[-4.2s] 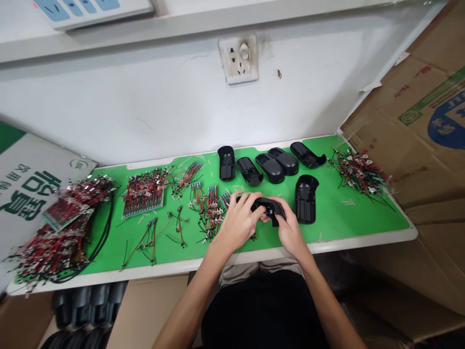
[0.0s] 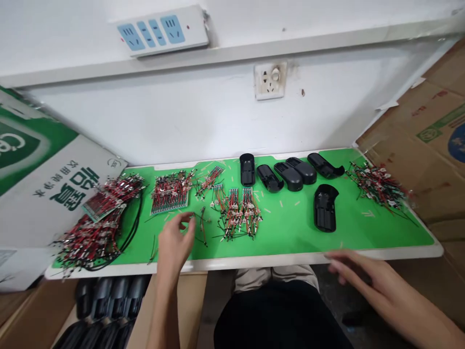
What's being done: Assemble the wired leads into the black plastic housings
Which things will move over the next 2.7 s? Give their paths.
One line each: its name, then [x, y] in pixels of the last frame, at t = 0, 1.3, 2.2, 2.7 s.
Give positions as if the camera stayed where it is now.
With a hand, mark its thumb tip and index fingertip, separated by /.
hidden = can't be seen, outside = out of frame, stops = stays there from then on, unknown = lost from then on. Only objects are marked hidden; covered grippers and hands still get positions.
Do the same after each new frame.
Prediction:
black plastic housing: [247, 170] [285, 197] [282, 212] [281, 212]
red and black wired lead: hidden [187, 204] [283, 221] [284, 219]
left hand: [194, 218]/[194, 217] [182, 197]/[175, 195] [275, 224]/[289, 223] [273, 223]/[288, 222]
right hand: [346, 272]/[336, 255] [300, 201]/[296, 192] [295, 228]/[287, 208] [295, 228]/[288, 208]

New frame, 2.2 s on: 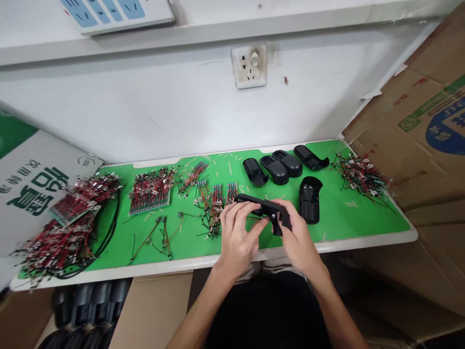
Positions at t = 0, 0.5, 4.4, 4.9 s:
red and black wired lead: [166, 238] [166, 238] [164, 217] [157, 211]
left hand: [256, 222]/[270, 220] [254, 221]/[269, 218] [161, 200]/[157, 202] [165, 203]/[162, 203]

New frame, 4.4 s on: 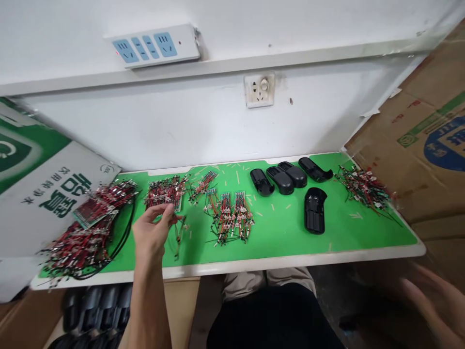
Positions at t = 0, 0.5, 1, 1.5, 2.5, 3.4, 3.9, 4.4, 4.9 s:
black plastic housing: [262, 182] [262, 182] [270, 204] [283, 205] [292, 205] [287, 208] [288, 209] [291, 210] [291, 214]
red and black wired lead: [177, 221] [166, 216] [166, 206] [280, 223] [289, 216] [292, 214] [291, 213] [294, 213] hidden
left hand: [177, 205]/[171, 206] [180, 208]/[176, 208] [180, 205]/[175, 199] [271, 222]/[281, 212] [272, 222]/[289, 219] [287, 217]/[294, 218] [288, 215]/[293, 214] [287, 214]/[294, 214] [287, 217]/[289, 203]

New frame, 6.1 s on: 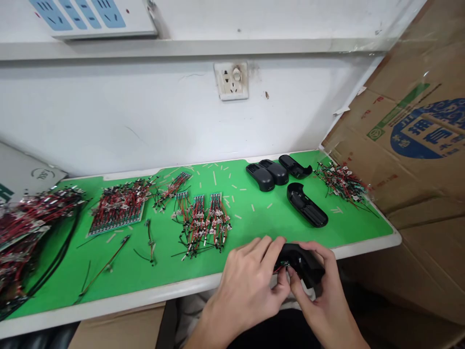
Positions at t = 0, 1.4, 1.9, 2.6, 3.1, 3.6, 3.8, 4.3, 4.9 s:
black plastic housing: [307, 206] [307, 206] [307, 206] [301, 204] [279, 223] [265, 226] stops
red and black wired lead: [150, 241] [150, 241] [149, 221] [197, 241] [242, 251] [265, 238] [266, 236] hidden hidden
left hand: [279, 269]/[286, 244] [141, 244]/[131, 239] [153, 219]/[152, 218] [188, 254]/[199, 241] [230, 262]/[250, 251] [263, 241]/[268, 238] [264, 238]/[269, 236] [261, 241]/[271, 235] [260, 240]/[272, 233]

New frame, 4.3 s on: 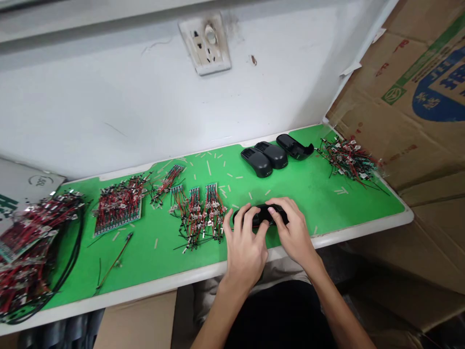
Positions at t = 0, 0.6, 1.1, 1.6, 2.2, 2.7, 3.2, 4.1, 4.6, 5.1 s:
black plastic housing: [259, 216] [260, 216] [262, 215] [263, 215] [301, 244] hidden hidden hidden hidden hidden
black plastic housing: [256, 161] [256, 161] [256, 161] [256, 161] [256, 161] [256, 161] [256, 161] [242, 178] [240, 175] [242, 175]
red and black wired lead: [116, 261] [116, 261] [116, 261] [116, 261] [116, 261] [124, 251] [132, 241] [217, 169] [236, 177] hidden
left hand: [258, 231]/[268, 224] [257, 230]/[269, 222] [262, 223]/[264, 205] [263, 223]/[265, 205] [287, 258]/[292, 235] [131, 227]/[121, 221] [127, 239]/[133, 234] [215, 171]/[222, 171] [236, 175]/[239, 176] [237, 175]/[241, 176]
right hand: [272, 210]/[265, 206] [273, 210]/[265, 205] [275, 211]/[266, 206] [275, 210]/[266, 206] [296, 241]/[291, 231] unknown

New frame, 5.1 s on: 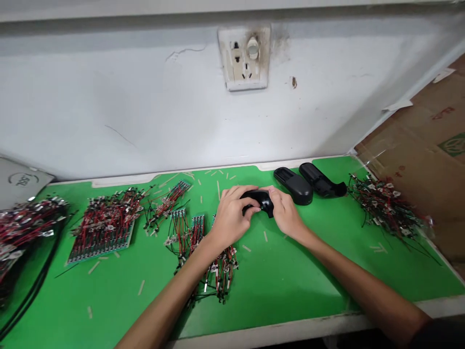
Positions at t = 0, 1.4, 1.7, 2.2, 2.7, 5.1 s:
left hand: [256, 207]/[260, 209] [255, 206]/[259, 207] [252, 206]/[256, 208] [251, 207]/[255, 209] [247, 216]/[253, 196] unknown
right hand: [270, 188]/[256, 192] [272, 188]/[257, 191] [268, 188]/[254, 193] [267, 190]/[254, 197] [264, 199]/[254, 207] unknown

